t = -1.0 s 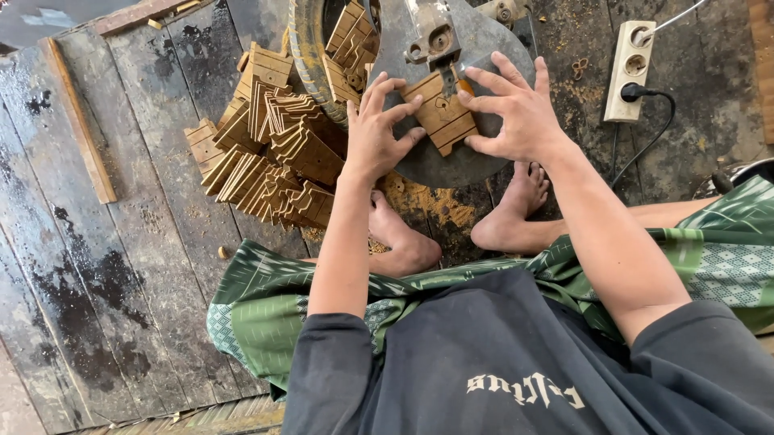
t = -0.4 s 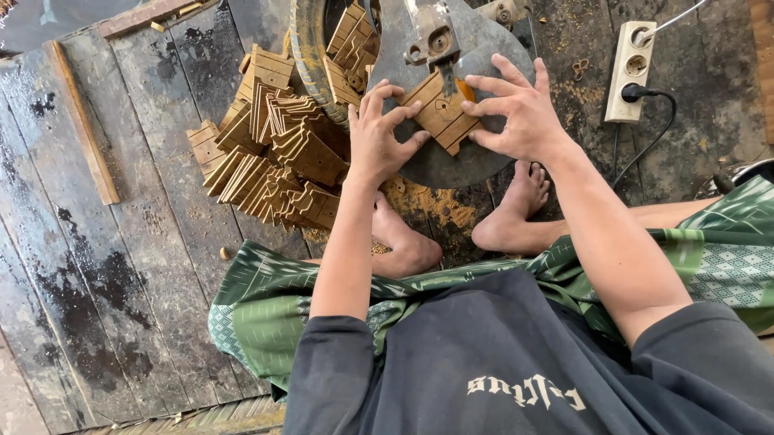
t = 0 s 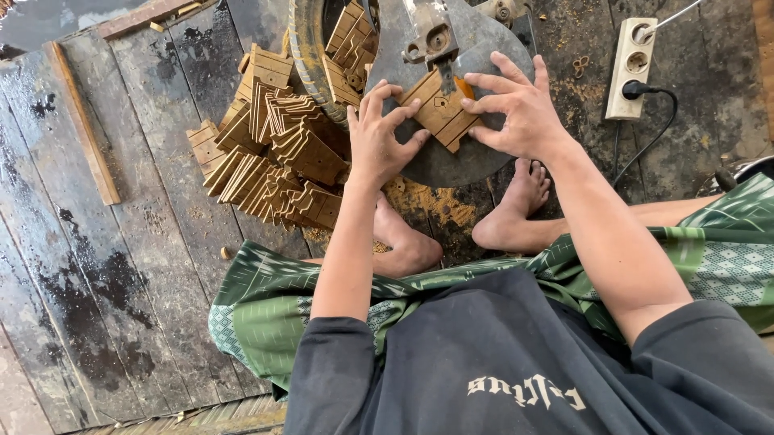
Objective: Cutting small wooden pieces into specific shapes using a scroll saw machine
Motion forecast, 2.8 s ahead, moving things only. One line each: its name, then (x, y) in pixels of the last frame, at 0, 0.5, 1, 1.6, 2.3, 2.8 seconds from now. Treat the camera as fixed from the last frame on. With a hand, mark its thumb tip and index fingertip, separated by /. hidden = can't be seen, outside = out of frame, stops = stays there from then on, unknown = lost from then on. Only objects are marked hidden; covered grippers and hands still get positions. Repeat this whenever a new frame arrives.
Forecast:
left hand: (426, 133)/(419, 107) (454, 149)/(419, 99) (437, 150)/(427, 84) (424, 137)/(435, 73) (426, 139)/(431, 70) (420, 120)/(425, 80)
right hand: (473, 131)/(466, 115) (469, 132)/(466, 114) (462, 144)/(467, 120) (456, 147)/(460, 122) (453, 146)/(461, 116) (454, 139)/(462, 115)

